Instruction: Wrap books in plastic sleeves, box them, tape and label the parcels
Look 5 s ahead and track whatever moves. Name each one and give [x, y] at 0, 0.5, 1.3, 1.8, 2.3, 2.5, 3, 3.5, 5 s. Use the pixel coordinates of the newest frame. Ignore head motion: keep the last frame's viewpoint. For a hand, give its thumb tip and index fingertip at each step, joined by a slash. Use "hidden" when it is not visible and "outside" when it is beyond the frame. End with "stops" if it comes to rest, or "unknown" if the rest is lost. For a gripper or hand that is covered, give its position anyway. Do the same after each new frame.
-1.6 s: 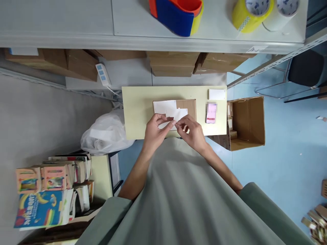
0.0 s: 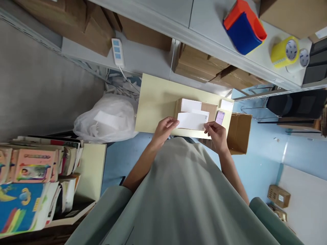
white label: [192, 121] [185, 119] [201, 121] [199, 115] stops
left hand: [181, 120]/[176, 122] [174, 115]/[171, 118] [190, 119]/[186, 121] [188, 114]/[186, 115] [188, 114]/[186, 115] [187, 113]/[185, 113] [201, 127]/[199, 114] [197, 124]/[196, 112] [193, 129]/[192, 116]
right hand: [204, 124]/[204, 128] [198, 121]/[200, 125] [210, 121]/[208, 126] [207, 117]/[206, 121] [204, 117]/[204, 120] [204, 117]/[204, 120] [195, 128]/[194, 116] [199, 123]/[200, 112] [194, 129]/[195, 117]

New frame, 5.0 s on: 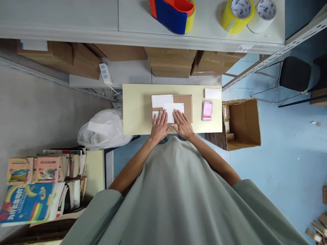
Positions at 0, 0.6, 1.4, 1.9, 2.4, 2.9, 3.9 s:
white label: [173, 108] [173, 108] [173, 110] [176, 96] hidden hidden hidden
small taped cardboard parcel: [172, 109] [172, 109] [171, 110] [175, 111] [179, 113] [174, 106] [207, 148]
left hand: [171, 125]/[168, 112] [170, 117]/[169, 105] [163, 127]/[158, 120] [159, 120]/[158, 114] [168, 118]/[165, 117] [170, 108]/[159, 108] [200, 159]/[195, 156]
right hand: [171, 124]/[172, 112] [168, 114]/[170, 104] [185, 125]/[188, 117] [196, 113]/[194, 111] [196, 111]/[197, 110] [194, 104]/[194, 104] [237, 155]/[229, 152]

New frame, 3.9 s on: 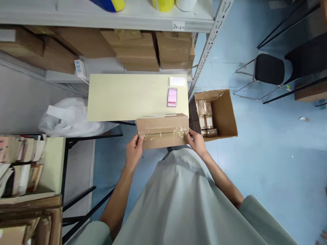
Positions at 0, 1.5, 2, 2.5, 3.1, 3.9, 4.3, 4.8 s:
small taped cardboard parcel: [162, 131] [221, 121] [216, 113] [212, 108] stops
left hand: [143, 136]/[145, 136] [222, 115]/[219, 108] [216, 108]/[216, 102] [212, 112]/[213, 108] [215, 125]/[213, 123] [159, 167]/[160, 159] [103, 210]/[109, 194] outside/[47, 225]
right hand: [185, 132]/[183, 133] [232, 125]/[229, 127] unknown

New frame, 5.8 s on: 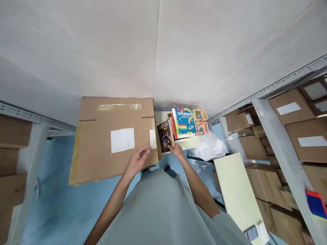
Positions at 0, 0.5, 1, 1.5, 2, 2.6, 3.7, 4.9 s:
dark fantasy-cover book: [165, 136] [188, 146] [230, 170] [252, 187] [265, 193] [273, 182] [278, 193] [294, 193]
left hand: [152, 150]/[152, 148] [178, 147]/[177, 145] [229, 172]/[222, 167] [263, 194]/[251, 186] [264, 204]/[260, 197] [276, 172]/[265, 175] [276, 184]/[265, 175] [301, 186]/[290, 180]
right hand: [169, 147]/[172, 149] [194, 158]/[192, 163] [243, 197]/[230, 194] [266, 213]/[255, 206] [268, 193]/[263, 193] [293, 198]/[280, 192] [294, 204]/[279, 201] [303, 207]/[302, 202]

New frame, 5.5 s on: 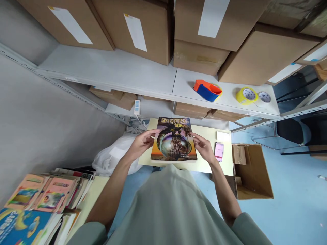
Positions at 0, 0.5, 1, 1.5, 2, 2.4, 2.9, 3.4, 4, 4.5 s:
dark fantasy-cover book: [174, 139] [178, 137] [182, 142] [180, 148] [164, 146] [161, 134] stops
translucent plastic sleeve: [120, 152] [120, 152] [120, 152] [120, 152] [120, 152] [120, 152] [120, 152] [114, 153] [120, 145] [138, 142]
left hand: [159, 141]/[160, 132] [166, 131]/[160, 139] [166, 133]/[169, 136] [172, 152]/[168, 145] [157, 148]/[157, 142] [153, 141]/[153, 134] [121, 157]/[120, 155] [103, 156]/[105, 154] [102, 159]/[105, 159] [109, 154]/[111, 155]
right hand: [192, 141]/[188, 134] [196, 132]/[197, 144] [209, 136]/[197, 142] [190, 153]/[190, 153] [170, 148]/[170, 148] [168, 142]/[168, 141] [147, 150]/[146, 149] [110, 156]/[114, 152] [116, 135]/[128, 136] [145, 133]/[152, 131]

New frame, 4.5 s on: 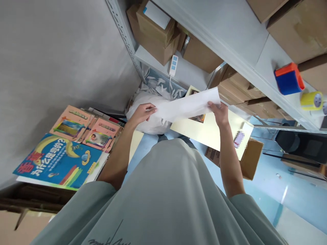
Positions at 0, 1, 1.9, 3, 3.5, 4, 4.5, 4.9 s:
translucent plastic sleeve: [186, 107] [223, 125] [226, 129] [215, 124] [212, 127] [208, 127] [207, 124] [205, 121]
left hand: [159, 110]/[156, 111] [209, 121]/[207, 115] [213, 121]/[210, 121] [206, 121]/[206, 108] [202, 123]/[205, 111] [198, 124]/[199, 116] [198, 122]/[199, 112] [208, 129]/[208, 120]
right hand: [209, 102]/[209, 101] [247, 133]/[243, 137] [247, 137]/[242, 138] [232, 139]/[228, 138] [212, 130]/[213, 124] [213, 132]/[215, 125] [219, 128]/[221, 121] [211, 130]/[213, 123]

